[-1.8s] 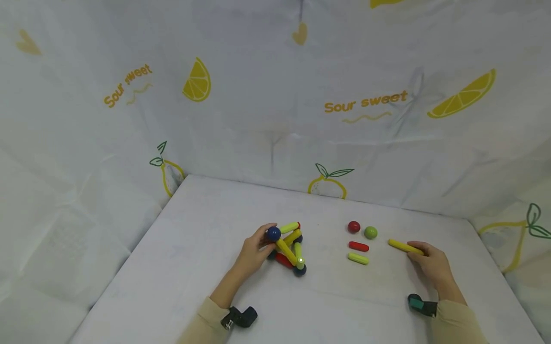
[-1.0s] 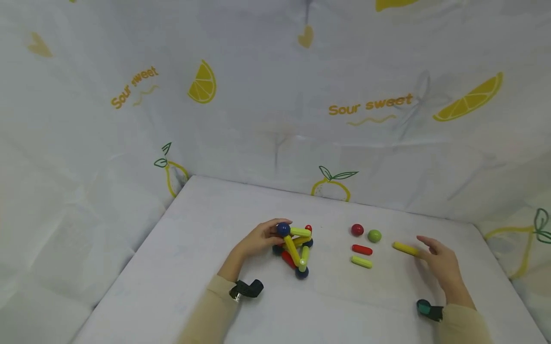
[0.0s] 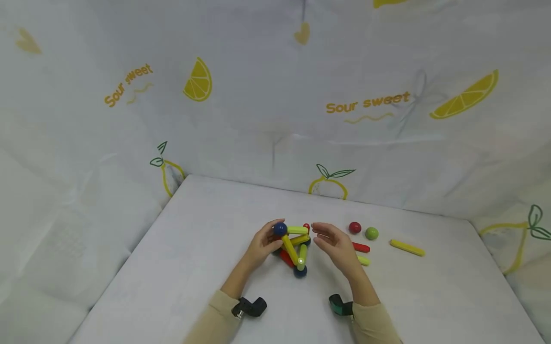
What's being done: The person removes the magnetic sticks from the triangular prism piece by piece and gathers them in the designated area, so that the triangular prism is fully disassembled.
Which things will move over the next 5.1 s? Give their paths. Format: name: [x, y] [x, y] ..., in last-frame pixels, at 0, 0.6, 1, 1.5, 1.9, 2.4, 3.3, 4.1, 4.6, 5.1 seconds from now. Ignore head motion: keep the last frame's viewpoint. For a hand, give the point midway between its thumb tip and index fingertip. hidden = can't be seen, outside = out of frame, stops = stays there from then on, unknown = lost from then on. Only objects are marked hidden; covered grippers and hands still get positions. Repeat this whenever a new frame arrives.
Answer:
short lime-green magnetic stick: [297, 230] [297, 230] [298, 229] [317, 220] [343, 240] [361, 261] [358, 270] stops
right hand: [320, 233] [305, 230] [307, 228] [326, 222] [353, 241] [371, 260] [369, 271] [342, 248] [312, 228] [309, 229]

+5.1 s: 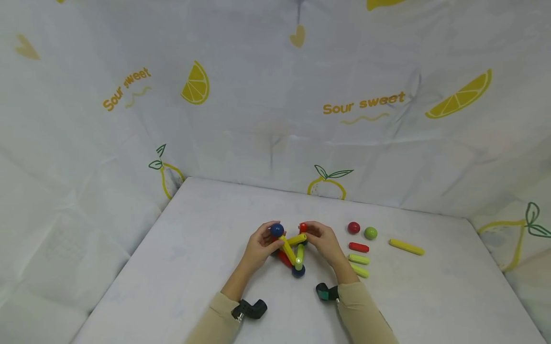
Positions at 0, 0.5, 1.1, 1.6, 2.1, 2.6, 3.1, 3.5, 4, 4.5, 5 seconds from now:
short red magnetic stick: [303, 227] [308, 227] [314, 227] [323, 232] [345, 251] [361, 279] [357, 282] stops
right hand: [308, 230] [313, 227] [320, 227] [329, 232] [352, 252] [369, 282] [365, 285] [366, 283] [338, 256] [305, 241] [307, 239]

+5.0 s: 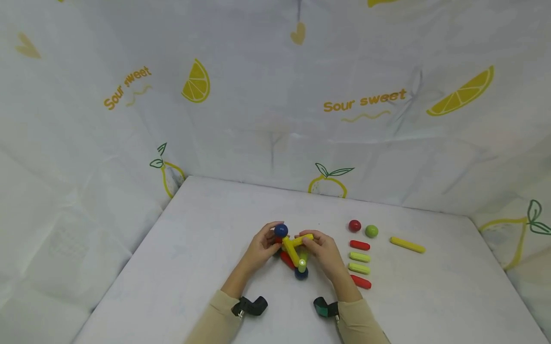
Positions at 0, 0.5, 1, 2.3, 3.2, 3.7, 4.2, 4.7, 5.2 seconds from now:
long yellow magnetic stick: [301, 240] [311, 240] [349, 243] [410, 254] stops
right hand: [307, 237] [320, 238] [358, 242] [422, 255] [425, 248] [395, 242] [324, 259] [304, 265] [309, 260]

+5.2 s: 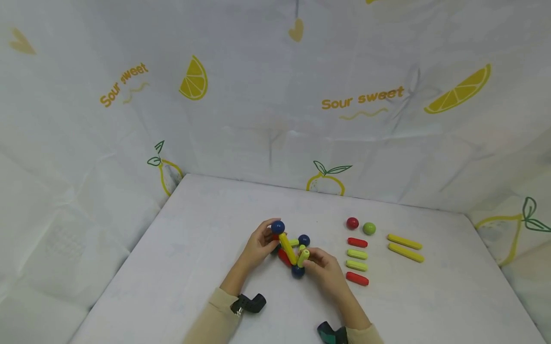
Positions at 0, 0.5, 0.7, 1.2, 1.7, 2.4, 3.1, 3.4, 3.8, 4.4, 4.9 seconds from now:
magnetic stick-and-ball structure: [290, 251] [289, 256] [290, 256] [289, 256] [289, 257] [290, 256] [290, 253] [294, 260] [294, 264] [295, 263] [292, 269]
short lime-green magnetic stick: [303, 258] [307, 256] [304, 258] [319, 264] [353, 285] [356, 288] hidden hidden hidden hidden hidden
blue magnetic ball: [277, 227] [280, 228] [280, 229] [279, 230] [279, 230] [279, 229] [280, 228] [284, 234] [287, 235] [288, 235] [293, 238]
left hand: [286, 232] [287, 233] [287, 233] [288, 233] [287, 234] [287, 234] [287, 234] [292, 238] [292, 241] [298, 250] [299, 256]
right hand: [307, 257] [312, 254] [310, 256] [324, 266] [358, 288] [368, 285] [332, 270] [326, 265] [325, 258] stops

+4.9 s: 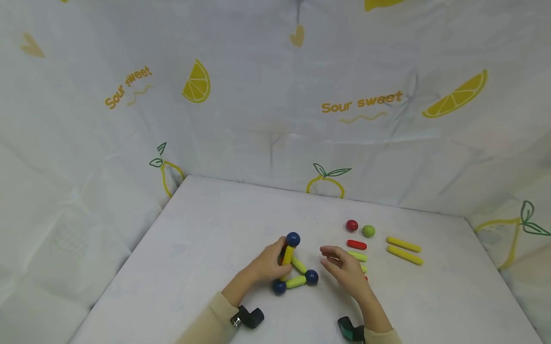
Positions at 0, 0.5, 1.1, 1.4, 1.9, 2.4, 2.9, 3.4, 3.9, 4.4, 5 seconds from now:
blue magnetic ball: [293, 239] [297, 244] [296, 245] [296, 244] [301, 242] [308, 238] [340, 236] [382, 229] [383, 225] stops
right hand: [327, 257] [317, 253] [300, 245] [300, 244] [304, 242] [312, 236] [345, 234] [387, 226] stops

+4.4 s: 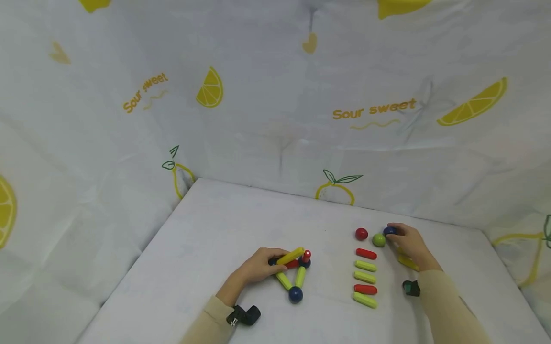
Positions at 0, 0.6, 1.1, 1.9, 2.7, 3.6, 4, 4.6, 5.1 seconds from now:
short red magnetic stick: [307, 256] [307, 256] [307, 256] [307, 256] [307, 254] [315, 248] [316, 250] [342, 263] [364, 290]
right hand: [397, 232] [397, 232] [404, 222] [348, 245] [310, 256] [319, 248] [321, 249] [348, 265] [370, 291]

